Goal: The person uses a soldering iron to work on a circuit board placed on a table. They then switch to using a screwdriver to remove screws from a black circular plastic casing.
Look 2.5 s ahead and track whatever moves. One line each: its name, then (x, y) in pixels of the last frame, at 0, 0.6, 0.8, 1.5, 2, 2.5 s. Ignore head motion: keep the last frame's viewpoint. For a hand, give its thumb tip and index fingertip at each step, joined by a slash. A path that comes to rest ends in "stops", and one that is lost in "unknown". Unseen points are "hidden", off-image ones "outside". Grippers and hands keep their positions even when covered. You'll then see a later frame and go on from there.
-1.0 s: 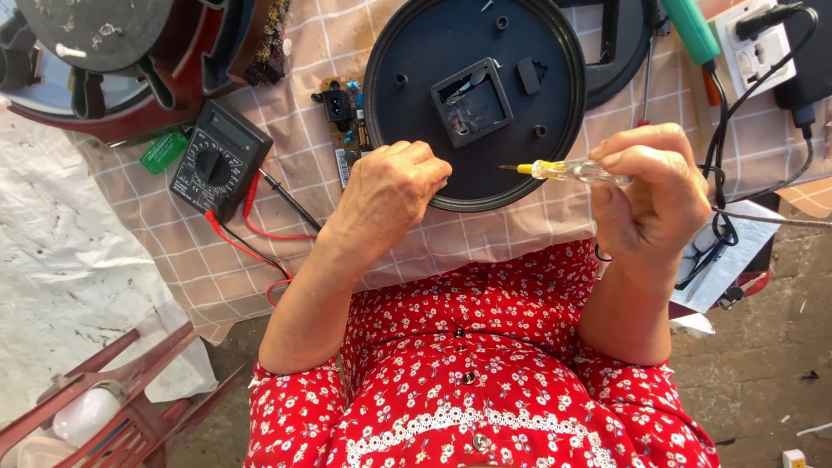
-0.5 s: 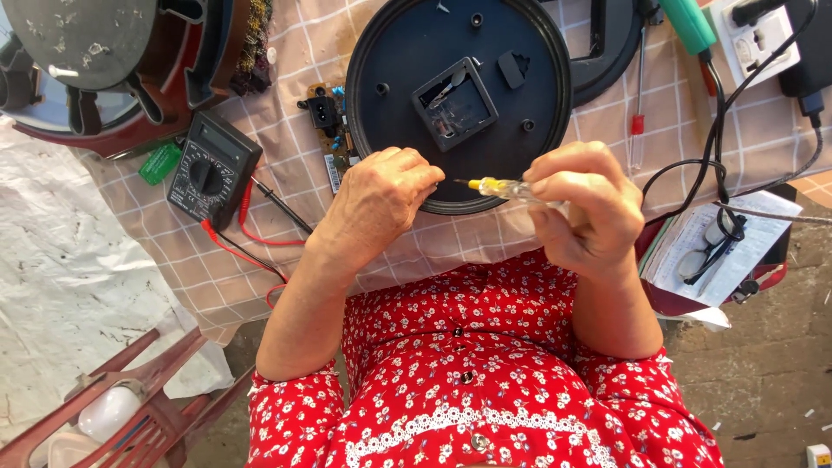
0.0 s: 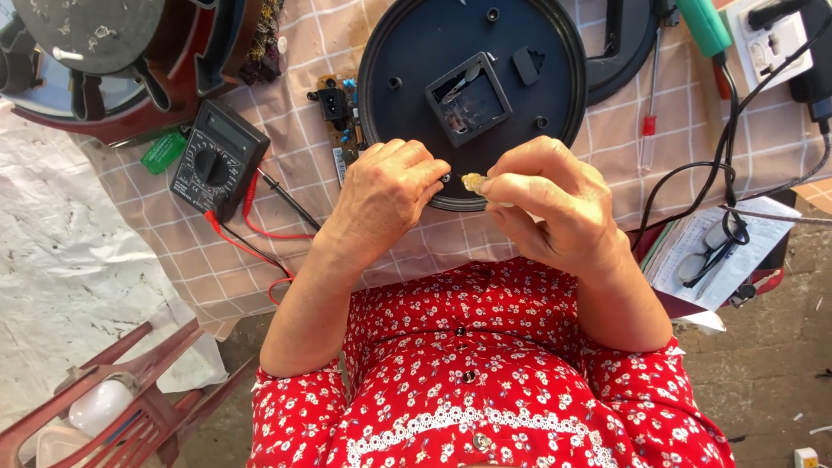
clear tester screwdriver with yellow tip: (478, 185) hidden hidden hidden (457, 204) (450, 204)
left hand: (446, 179)/(442, 172) (457, 192)/(465, 157) (460, 196)/(470, 175) (460, 205)/(462, 195) (461, 195)/(463, 179) (456, 196)/(463, 180)
right hand: (496, 192)/(489, 195) (467, 192)/(455, 186) (447, 197)/(426, 171) (468, 209)/(458, 219) (448, 225)/(449, 189) (453, 208)/(433, 191)

